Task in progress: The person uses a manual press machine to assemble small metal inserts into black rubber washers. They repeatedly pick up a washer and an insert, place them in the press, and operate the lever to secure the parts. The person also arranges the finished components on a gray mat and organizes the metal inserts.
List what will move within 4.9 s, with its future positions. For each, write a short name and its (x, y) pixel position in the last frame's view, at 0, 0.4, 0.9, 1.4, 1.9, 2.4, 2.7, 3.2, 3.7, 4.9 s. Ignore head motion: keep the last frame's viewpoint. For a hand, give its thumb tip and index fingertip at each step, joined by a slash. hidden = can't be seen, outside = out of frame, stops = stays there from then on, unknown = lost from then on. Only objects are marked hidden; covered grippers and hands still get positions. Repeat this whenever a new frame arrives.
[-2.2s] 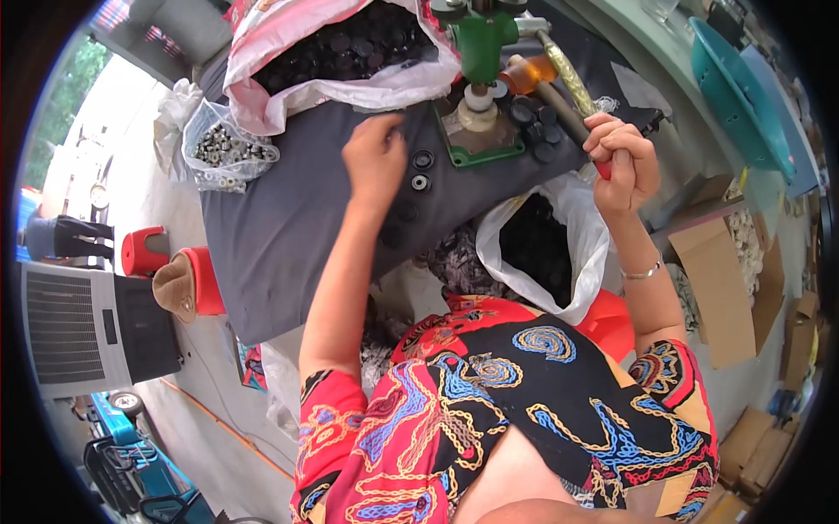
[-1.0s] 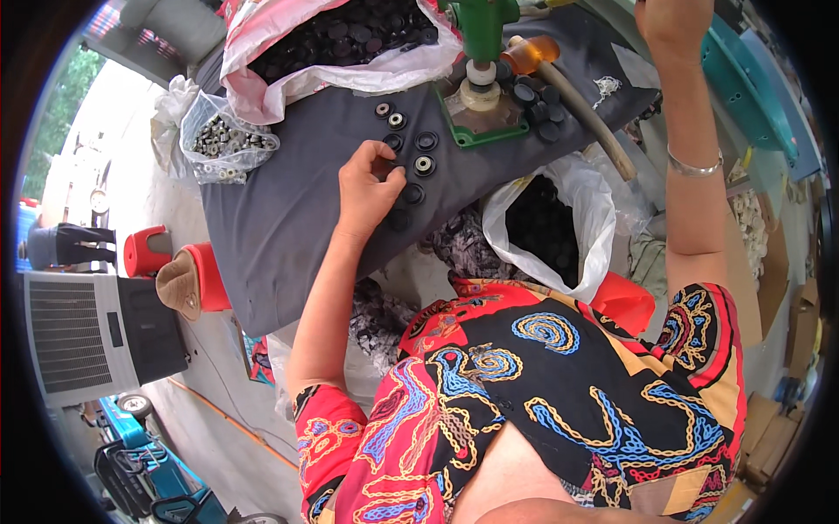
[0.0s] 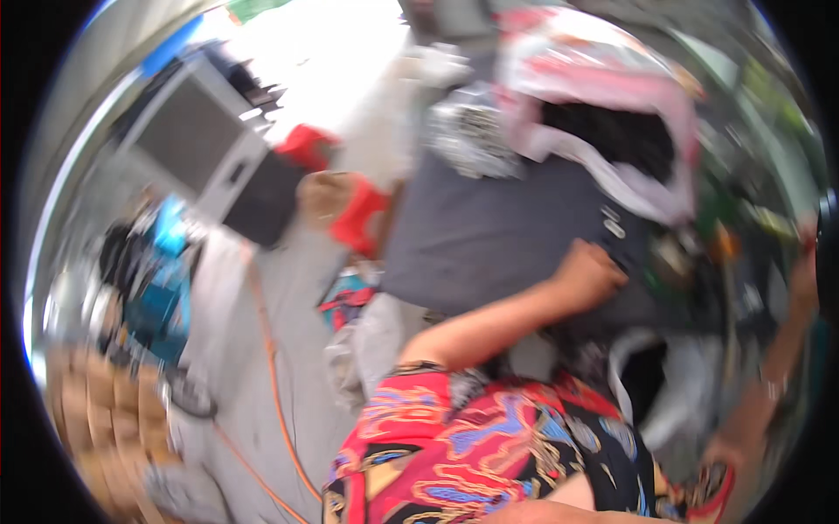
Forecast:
press lever with red knob: (767, 220) (778, 220) (766, 221) (750, 272) (772, 225) (757, 219) hidden hidden hidden (766, 221)
black washer with metal insert: (633, 265) (658, 260) (660, 243) hidden hidden hidden hidden hidden hidden hidden
black washer with metal insert: (615, 229) (615, 229) (615, 229) (615, 229) (615, 229) (615, 229) (613, 231) (611, 237) (605, 233) (672, 250)
black round washer cap: (634, 262) (661, 258) (660, 240) hidden hidden hidden hidden hidden hidden hidden
black round washer cap: (605, 245) (605, 245) (605, 245) (602, 246) (598, 248) (593, 225) (611, 231) (609, 236) (604, 231) (675, 247)
left hand: (609, 288)/(616, 280) (658, 269)/(663, 240) (666, 248)/(663, 213) (603, 237)/(614, 229) (580, 254)/(594, 243) (597, 232)/(595, 220) (607, 233)/(613, 219) (606, 238)/(610, 228) (605, 234)/(604, 220) (663, 257)/(665, 224)

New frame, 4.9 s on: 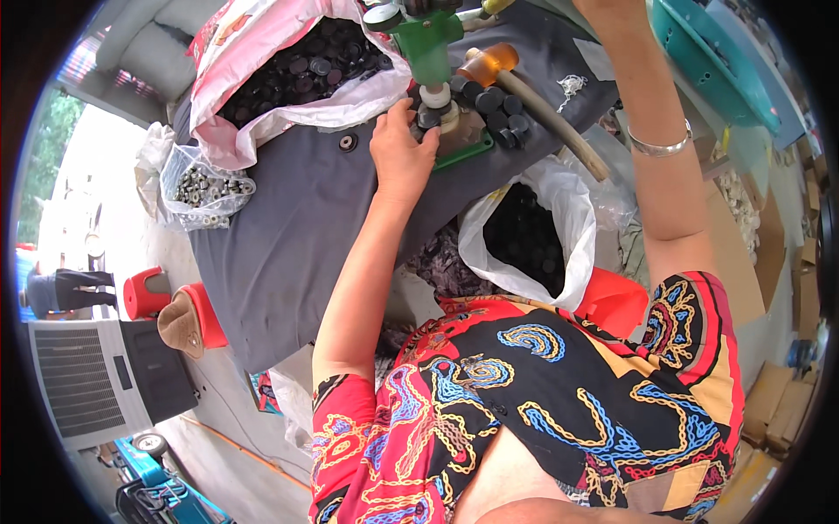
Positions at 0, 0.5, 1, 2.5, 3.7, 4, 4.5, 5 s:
press lever with red knob: (498, 4) (520, 22) (523, 66) hidden (511, 10) (527, 62) (525, 26) outside
black washer with metal insert: (347, 141) (347, 141) (347, 137) (347, 179) (427, 116) (423, 118) hidden hidden
black round washer cap: (391, 171) (391, 171) (391, 171) (347, 176) (428, 114) (424, 117) hidden hidden
left hand: (434, 131)/(410, 101) (446, 114)/(413, 85) (354, 151)/(357, 136) (349, 184)/(346, 168) (444, 116)/(413, 89) (434, 120)/(413, 94) (410, 104)/(401, 83) (421, 116)/(440, 75)
right hand: outside outside (588, 108)/(569, 109) outside outside (592, 102)/(576, 104) (591, 3)/(570, 3) outside

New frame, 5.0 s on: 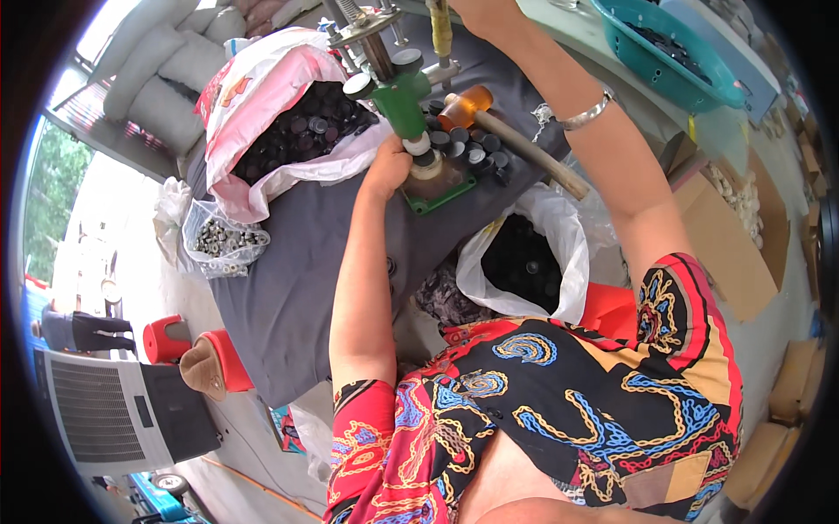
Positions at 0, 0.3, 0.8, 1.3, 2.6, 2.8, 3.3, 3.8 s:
orange mallet with wooden handle: (511, 138) (518, 137) (510, 90) (517, 103) stops
left hand: (411, 164)/(424, 123) (414, 167)/(420, 122) (407, 169)/(403, 137) (406, 169)/(403, 142) (468, 223)/(448, 194) (475, 238)/(463, 204) (449, 221)/(454, 209) (445, 219)/(450, 212)
right hand: outside (483, 121)/(501, 106) (503, 100)/(510, 92) (396, 128)/(403, 116) (428, 123)/(425, 120) (443, 139)/(440, 138) (456, 158)/(437, 134) (431, 125)/(414, 123)

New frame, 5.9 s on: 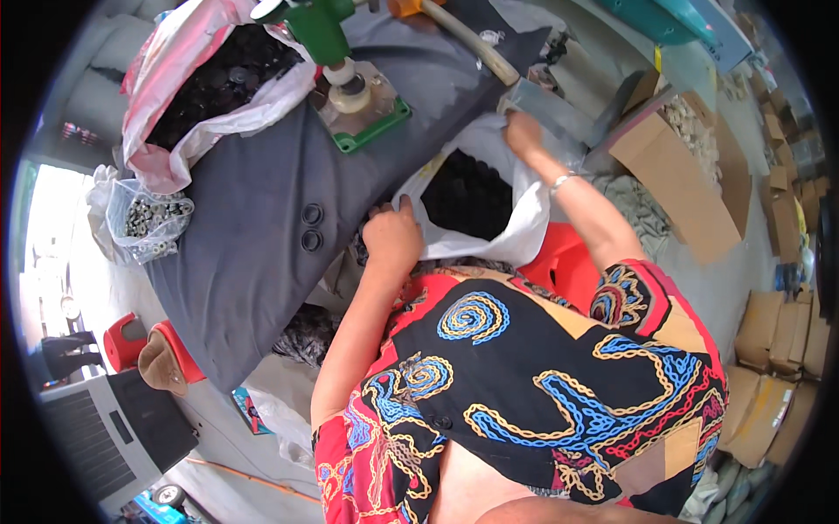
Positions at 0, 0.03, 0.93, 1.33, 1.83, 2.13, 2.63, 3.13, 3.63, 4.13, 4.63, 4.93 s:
white plastic bag of black parts: (469, 194) (472, 193) (484, 195) (471, 204) (412, 228) stops
handful of black washers: hidden hidden hidden hidden hidden hidden hidden (242, 99) (224, 111) (237, 203) (248, 216) (240, 221)
left hand: (415, 225)/(403, 198) (412, 227)/(400, 200) (396, 201)/(397, 186) (406, 240)/(407, 221) (193, 198)/(194, 182) (195, 141)/(189, 124) (210, 130)/(198, 126) (228, 95)/(207, 92) (200, 101)/(194, 100) (217, 201)/(205, 197) (214, 250)/(205, 241) (212, 239)/(196, 226)
right hand: (511, 127)/(513, 125) (516, 123)/(516, 121) (488, 201)/(472, 191) (476, 216)/(475, 211) (237, 93)/(239, 86) (240, 84)/(246, 72) (255, 77)/(268, 57) (226, 88)/(239, 72) (209, 87)/(214, 85) (217, 189)/(220, 178) (268, 187)/(254, 164) (262, 239)/(235, 206)

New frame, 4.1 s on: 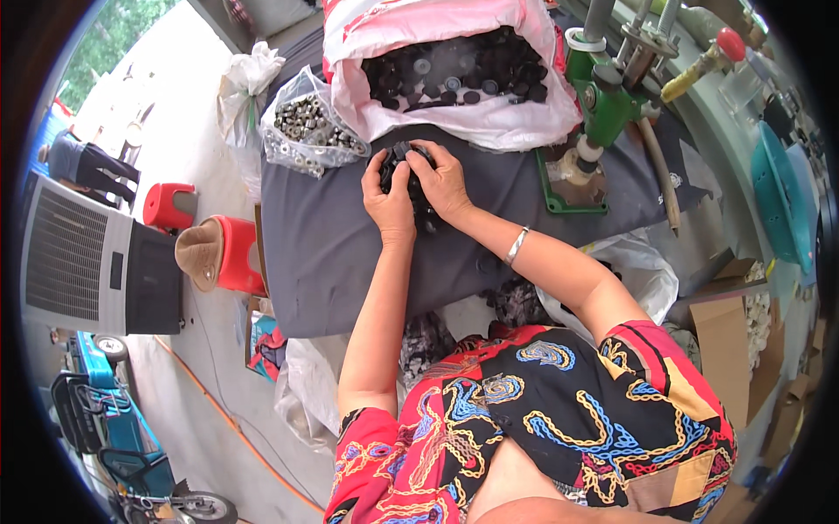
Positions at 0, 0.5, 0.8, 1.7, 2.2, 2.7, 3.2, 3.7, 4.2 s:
handful of black washers: (406, 177) (407, 198) (401, 199) (380, 217) (365, 230) stops
left hand: (398, 165)/(384, 153) (363, 203)/(360, 190) (374, 195)/(365, 172) (360, 272)/(346, 241) (357, 263)/(345, 253) (349, 255)/(336, 245) (346, 260)/(343, 236) (352, 277)/(349, 255) (296, 263)/(281, 256)
right hand: (409, 156)/(412, 148) (452, 186)/(450, 158) (428, 227)/(421, 183) (436, 230)/(421, 194) (373, 255)/(351, 235) (380, 250)/(373, 233) (395, 247)/(389, 232) (381, 241)/(382, 237) (313, 222)/(314, 217)

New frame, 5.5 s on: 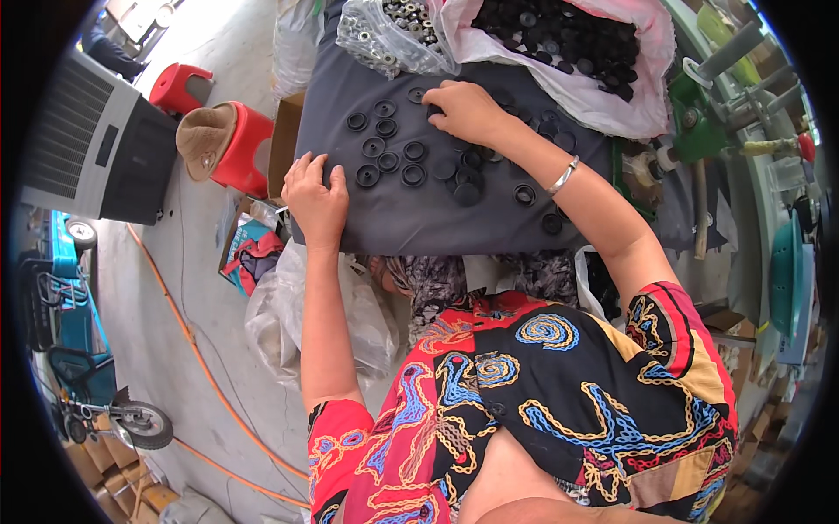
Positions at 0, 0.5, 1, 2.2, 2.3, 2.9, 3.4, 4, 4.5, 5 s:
left hand: (334, 167)/(321, 156) (333, 170)/(321, 159) (331, 166)/(320, 151) (421, 183)/(415, 148) (408, 191)/(405, 158) (380, 181)/(366, 157) (376, 181)/(363, 158) (376, 181)/(364, 160) (375, 179)/(365, 159) (452, 201)/(444, 175)
right hand: (433, 119)/(428, 102) (420, 114)/(416, 97) (422, 111)/(417, 100) (427, 136)/(429, 122) (426, 143)/(430, 133) (446, 103)/(449, 93) (436, 96)/(434, 93) (450, 154)/(456, 141) (428, 109)/(428, 108) (469, 167)/(451, 158)

